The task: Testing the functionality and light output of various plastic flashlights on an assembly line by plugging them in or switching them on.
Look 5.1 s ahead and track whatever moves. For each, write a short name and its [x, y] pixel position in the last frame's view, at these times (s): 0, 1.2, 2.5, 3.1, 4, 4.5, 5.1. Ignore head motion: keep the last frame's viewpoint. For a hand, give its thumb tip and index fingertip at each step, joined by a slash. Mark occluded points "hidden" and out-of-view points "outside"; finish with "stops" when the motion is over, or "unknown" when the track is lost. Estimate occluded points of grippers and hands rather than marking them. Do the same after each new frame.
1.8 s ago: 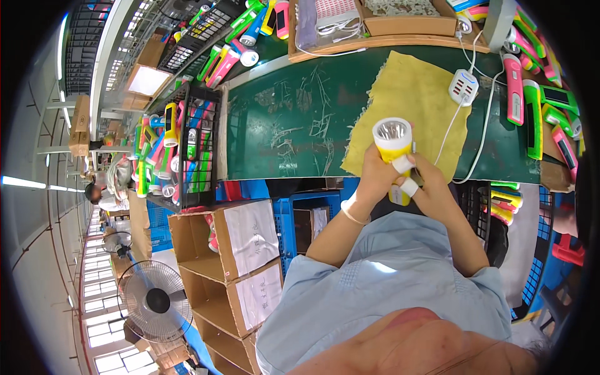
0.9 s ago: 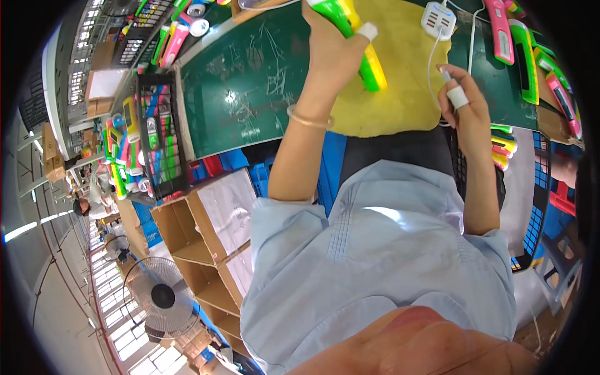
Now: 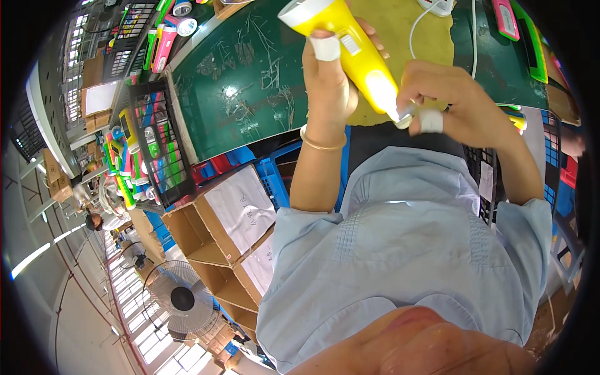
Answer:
yellow and green flashlight: [349, 52] [364, 66] [360, 8] [352, 43] hidden hidden hidden
blue and pink flashlight: [180, 23] [180, 23] [180, 23] [180, 23] [182, 20] [274, 39] [359, 33]
white USB charging cable: [412, 39] [421, 32] [459, 57] [421, 26] [443, 35] [455, 41] [449, 42]
left hand: [310, 28]/[351, 15] [378, 62]/[362, 36] [371, 32]/[330, 7] [264, 29]/[341, 9] [200, 16]/[173, 29] [211, 39]/[232, 14] [344, 4]/[371, 9]
right hand: [405, 123]/[401, 112] [434, 69]/[423, 76] [491, 71]/[494, 92] [382, 72]/[373, 47] unknown

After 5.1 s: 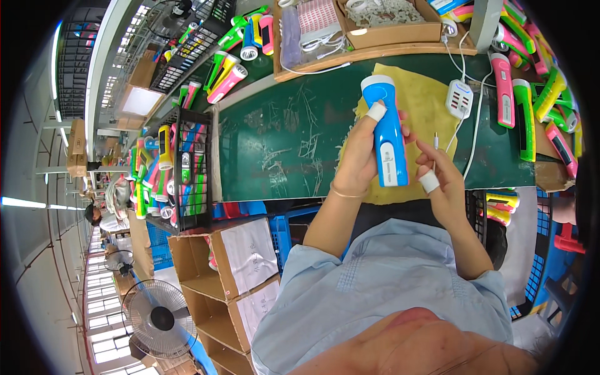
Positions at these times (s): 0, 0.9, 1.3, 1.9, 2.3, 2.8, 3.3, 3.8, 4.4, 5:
blue and pink flashlight: [386, 131] [362, 128] [379, 140] [387, 146] [381, 142] [404, 160] [394, 165] [411, 180] [395, 168] [407, 160]
white USB charging cable: [451, 141] [433, 156] [429, 122] [433, 128] [437, 133] [441, 138] [450, 131] [407, 121] [426, 127] [441, 131]
left hand: [381, 105]/[399, 109] [382, 98]/[339, 76] [368, 104]/[381, 107] [378, 115]/[392, 120] [352, 115]/[382, 105] [394, 170]/[404, 131] [404, 158]/[400, 135] [421, 194]/[411, 163] [411, 173]/[398, 145] [405, 130]/[419, 131]
right hand: [419, 173]/[419, 146] [452, 149]/[438, 142] [420, 150]/[417, 143] [422, 170]/[420, 162] [418, 208]/[411, 190] [397, 205]/[411, 166] [446, 165]/[430, 145] [419, 140]/[412, 133] [420, 113]/[413, 98] [426, 161]/[424, 161]

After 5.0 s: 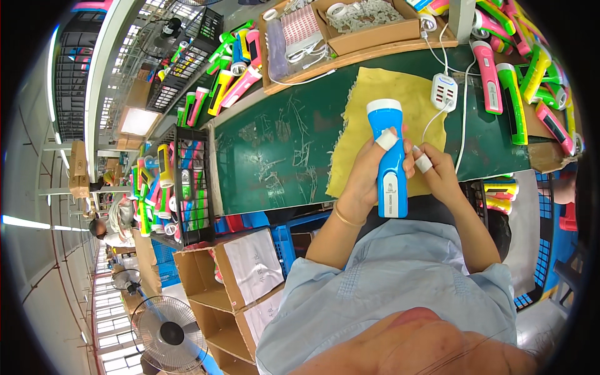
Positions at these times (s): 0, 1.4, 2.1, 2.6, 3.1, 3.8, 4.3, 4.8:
blue and pink flashlight: [390, 157] [384, 155] [408, 195] [406, 198] [390, 168] [379, 145] [368, 140] [385, 131]
white USB charging cable: [428, 127] [425, 123] [411, 114] [416, 115] [428, 116] [427, 123] [425, 124] [435, 120]
left hand: [390, 129]/[405, 129] [404, 159]/[378, 133] [424, 204]/[421, 178] [421, 202]/[421, 182] [400, 152]/[398, 141] [331, 123]/[377, 122] [315, 124]/[359, 111] [318, 98]/[364, 89]
right hand: [417, 158]/[415, 158] [408, 155]/[407, 154] [400, 147]/[402, 149] [402, 147]/[403, 150] [406, 142]/[399, 131] [389, 160]/[379, 147] [387, 159]/[387, 137] [408, 152]/[406, 153]

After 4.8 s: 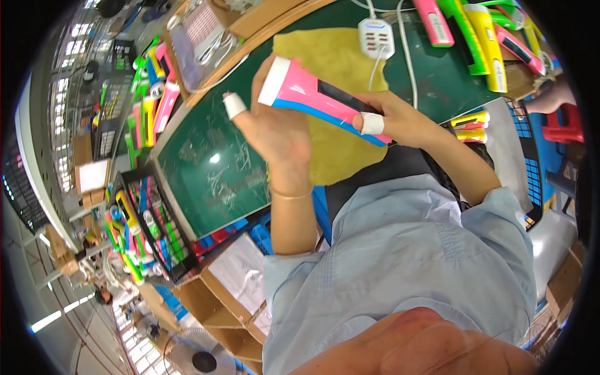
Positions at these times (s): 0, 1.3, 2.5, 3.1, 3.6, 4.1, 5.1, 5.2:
blue and pink flashlight: [321, 101] [402, 19] stops
pink and yellow flashlight: [166, 107] [152, 115] [319, 115] [296, 115] [308, 134] [275, 156] [306, 142] [316, 148]
white USB charging cable: [373, 73] [347, 109] [412, 113] [361, 107] [348, 84] [370, 112] [362, 95] [356, 96]
left hand: [228, 99]/[276, 68] [173, 119]/[170, 120] [303, 81]/[321, 75] [298, 77]/[234, 78] [292, 101]/[309, 100] [229, 146]/[264, 106] [343, 143]/[297, 119] [343, 144]/[300, 111]
right hand: [350, 122]/[350, 120] [363, 83]/[352, 81] [459, 139]/[438, 93] [390, 129]/[383, 122] [345, 130]/[333, 123] [375, 201]/[363, 197] [367, 138]/[369, 146] [368, 135]/[373, 146]

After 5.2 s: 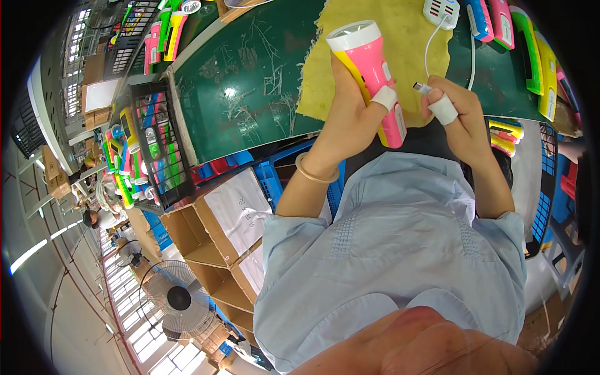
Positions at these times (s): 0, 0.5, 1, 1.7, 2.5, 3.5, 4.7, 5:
pink and yellow flashlight: [373, 84] [374, 86] [365, 75] [340, 56] [392, 70] [512, 28] stops
pink and yellow flashlight: [174, 36] [174, 36] [174, 36] [174, 36] [174, 36] [191, 21] [382, 55] [351, 34]
white USB charging cable: [427, 51] [427, 44] [418, 36] [451, 44] [438, 52] [476, 69] [447, 59] [445, 52]
left hand: [398, 93]/[358, 47] [405, 95]/[368, 59] [398, 82]/[351, 48] [325, 49]/[327, 21] [295, 17]/[381, 10] [189, 36]/[206, 32] [372, 16]/[393, 24] [359, 16]/outside
right hand: [431, 92]/[429, 107] [410, 85]/[403, 83] [401, 71]/[398, 74] [424, 65]/[402, 47] [410, 74]/[396, 78] [483, 23]/[468, 11] [417, 85]/[405, 73] [446, 68]/[432, 54]

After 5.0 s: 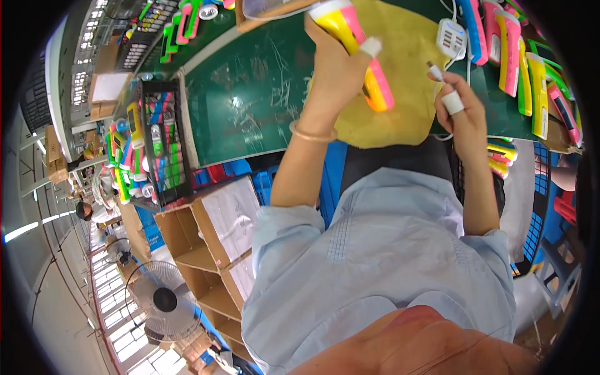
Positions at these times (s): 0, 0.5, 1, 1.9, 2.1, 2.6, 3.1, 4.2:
pink and yellow flashlight: [358, 54] [359, 78] [375, 89] [357, 98] [364, 106] [373, 106] [375, 90] [350, 87]
white USB charging cable: [442, 75] [414, 82] [433, 65] [440, 85] [443, 86] [434, 72] [435, 64] [428, 72]
left hand: [367, 38]/[341, 17] [347, 41]/[366, 40] [352, 41]/[372, 46] [367, 101]/[360, 65] [377, 93]/[373, 83] [394, 111]/[375, 80] [400, 101]/[364, 68] [274, 65]/[351, 49]
right hand: [443, 90]/[431, 77] [414, 85]/[412, 76] [411, 120]/[404, 113] [400, 123]/[400, 113] [412, 121]/[406, 114] [416, 104]/[408, 106] [397, 96]/[404, 95] [362, 117]/[360, 94]

